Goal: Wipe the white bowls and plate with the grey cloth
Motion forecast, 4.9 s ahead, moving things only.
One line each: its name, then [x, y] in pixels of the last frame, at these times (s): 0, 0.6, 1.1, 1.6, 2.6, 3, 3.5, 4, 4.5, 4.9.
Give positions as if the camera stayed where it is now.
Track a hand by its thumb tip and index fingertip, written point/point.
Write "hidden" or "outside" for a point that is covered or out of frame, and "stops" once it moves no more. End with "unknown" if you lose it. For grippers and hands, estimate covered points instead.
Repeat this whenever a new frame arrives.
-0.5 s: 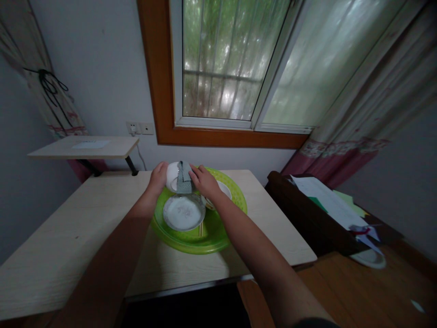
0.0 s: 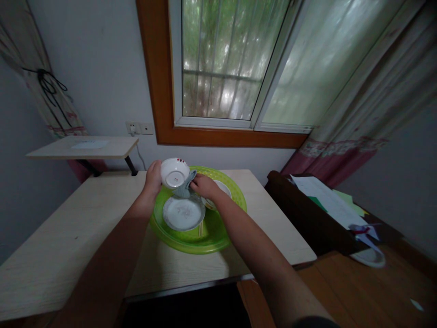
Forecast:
grey cloth: [186, 186] [187, 184] [191, 175] [186, 178] [177, 177] [182, 177] [185, 168] [186, 175] [186, 171] [180, 183]
left hand: [161, 160]/[161, 168] [162, 160]/[161, 167] [165, 162]/[163, 168] [167, 162]/[167, 167] [171, 165]/[169, 170] [165, 159]/[164, 166] [170, 160]/[170, 168] [167, 162]/[166, 168] stops
right hand: [190, 183]/[190, 184] [190, 183]/[192, 184] [195, 175]/[193, 166] [189, 175]/[185, 165] [175, 194]/[170, 189] [182, 189]/[186, 190] [188, 178]/[191, 179] [188, 178]/[184, 165] [190, 179]/[183, 170] [183, 188]/[175, 179]

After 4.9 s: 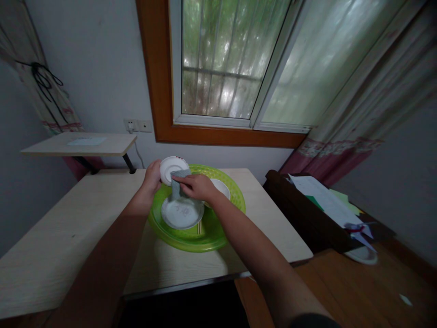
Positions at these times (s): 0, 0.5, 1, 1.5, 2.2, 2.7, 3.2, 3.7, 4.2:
small white bowl with red pattern: [173, 169] [172, 169] [173, 169] [174, 169] [175, 173] [176, 176] [178, 181] [181, 181] [209, 181]
grey cloth: [179, 181] [178, 184] [176, 184] [173, 188] [187, 194] [189, 198] stops
right hand: [182, 186]/[174, 177] [181, 182]/[178, 175] [182, 178]/[180, 170] [179, 186]/[175, 175] [185, 177]/[192, 184] [190, 171]/[189, 163] [188, 176]/[189, 178] [188, 181]/[191, 179] [214, 184]/[217, 182]

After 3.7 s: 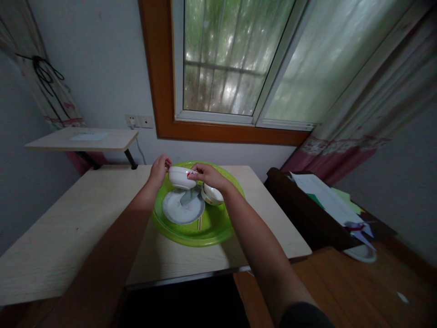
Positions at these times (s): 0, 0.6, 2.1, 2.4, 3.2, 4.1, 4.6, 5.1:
small white bowl with red pattern: [182, 177] [211, 177] [214, 189] [210, 189] stops
grey cloth: [190, 195] [190, 195] [190, 195] [190, 195] [186, 177] [194, 177] [201, 178] [201, 179]
white plate: [183, 206] [183, 206] [183, 207] [179, 204] [173, 183] [186, 181] stops
left hand: [166, 156]/[170, 163] [180, 168]/[180, 171] [176, 187]/[177, 188] [173, 184]/[175, 183] [161, 167]/[163, 172] [175, 167]/[178, 171] stops
right hand: [189, 178]/[192, 176] [215, 180]/[218, 179] [216, 202]/[220, 201] [203, 195]/[202, 188] [194, 185]/[188, 172] [205, 181]/[204, 170] [211, 175]/[212, 168] [214, 187]/[209, 185]

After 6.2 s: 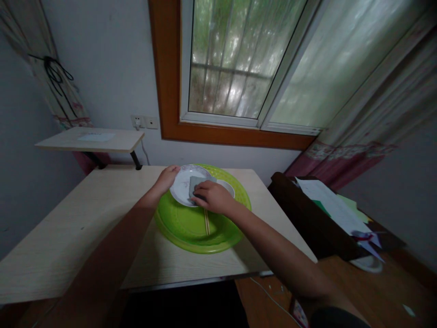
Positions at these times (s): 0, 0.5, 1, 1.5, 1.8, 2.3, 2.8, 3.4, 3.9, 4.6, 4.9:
grey cloth: [196, 186] [190, 174] [197, 178] [192, 179] [199, 172] [205, 180] [207, 179] [210, 175] stops
white plate: [191, 185] [190, 184] [186, 174] [183, 171] [186, 176] [190, 182] [193, 179] [197, 170] [195, 172] stops
left hand: [180, 169]/[182, 172] [179, 166]/[182, 169] [168, 160]/[172, 163] [164, 158]/[169, 161] [170, 161]/[174, 164] [177, 164]/[181, 165] [179, 163]/[180, 161] [183, 168]/[183, 165] [181, 167]/[181, 165] [179, 163]/[183, 166] [176, 162]/[181, 166]
right hand: [194, 199]/[194, 196] [186, 189]/[185, 180] [190, 190]/[197, 188] [191, 190]/[192, 191] [201, 178]/[200, 179] [205, 173]/[209, 170] [209, 169]/[211, 174] [214, 167]/[215, 171] [211, 170]/[212, 172] [212, 168]/[213, 174] [216, 166]/[216, 172]

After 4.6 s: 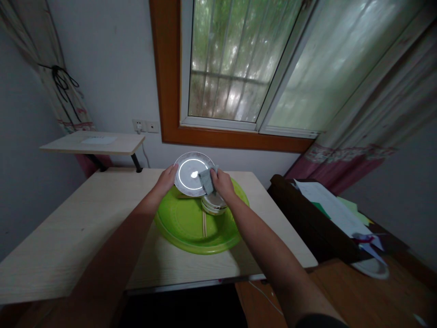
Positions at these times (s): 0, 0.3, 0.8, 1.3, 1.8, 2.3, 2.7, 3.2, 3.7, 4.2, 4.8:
grey cloth: [208, 180] [209, 178] [227, 174] [214, 177] [191, 180] [189, 178] [201, 172] [179, 188] [192, 177] [196, 183] [181, 180]
white plate: [195, 174] [192, 174] [194, 182] [194, 181] [192, 177] [195, 183] [190, 176] [189, 176] [195, 184] [188, 173] [192, 180]
left hand: [178, 165]/[182, 169] [176, 164]/[181, 168] [182, 167]/[185, 172] [181, 165]/[186, 170] [177, 163]/[183, 168] [184, 167]/[188, 172] [177, 163]/[180, 169] [174, 162]/[178, 168] [183, 167]/[187, 172] [170, 161]/[174, 167] [177, 164]/[179, 171]
right hand: [211, 170]/[212, 177] [215, 168]/[215, 174] [233, 163]/[235, 168] [212, 167]/[217, 167] [189, 191]/[186, 187] [185, 191]/[182, 178] [195, 178]/[200, 176] [184, 199]/[178, 191] [185, 188]/[185, 177] [192, 183]/[197, 185] [180, 203]/[174, 188]

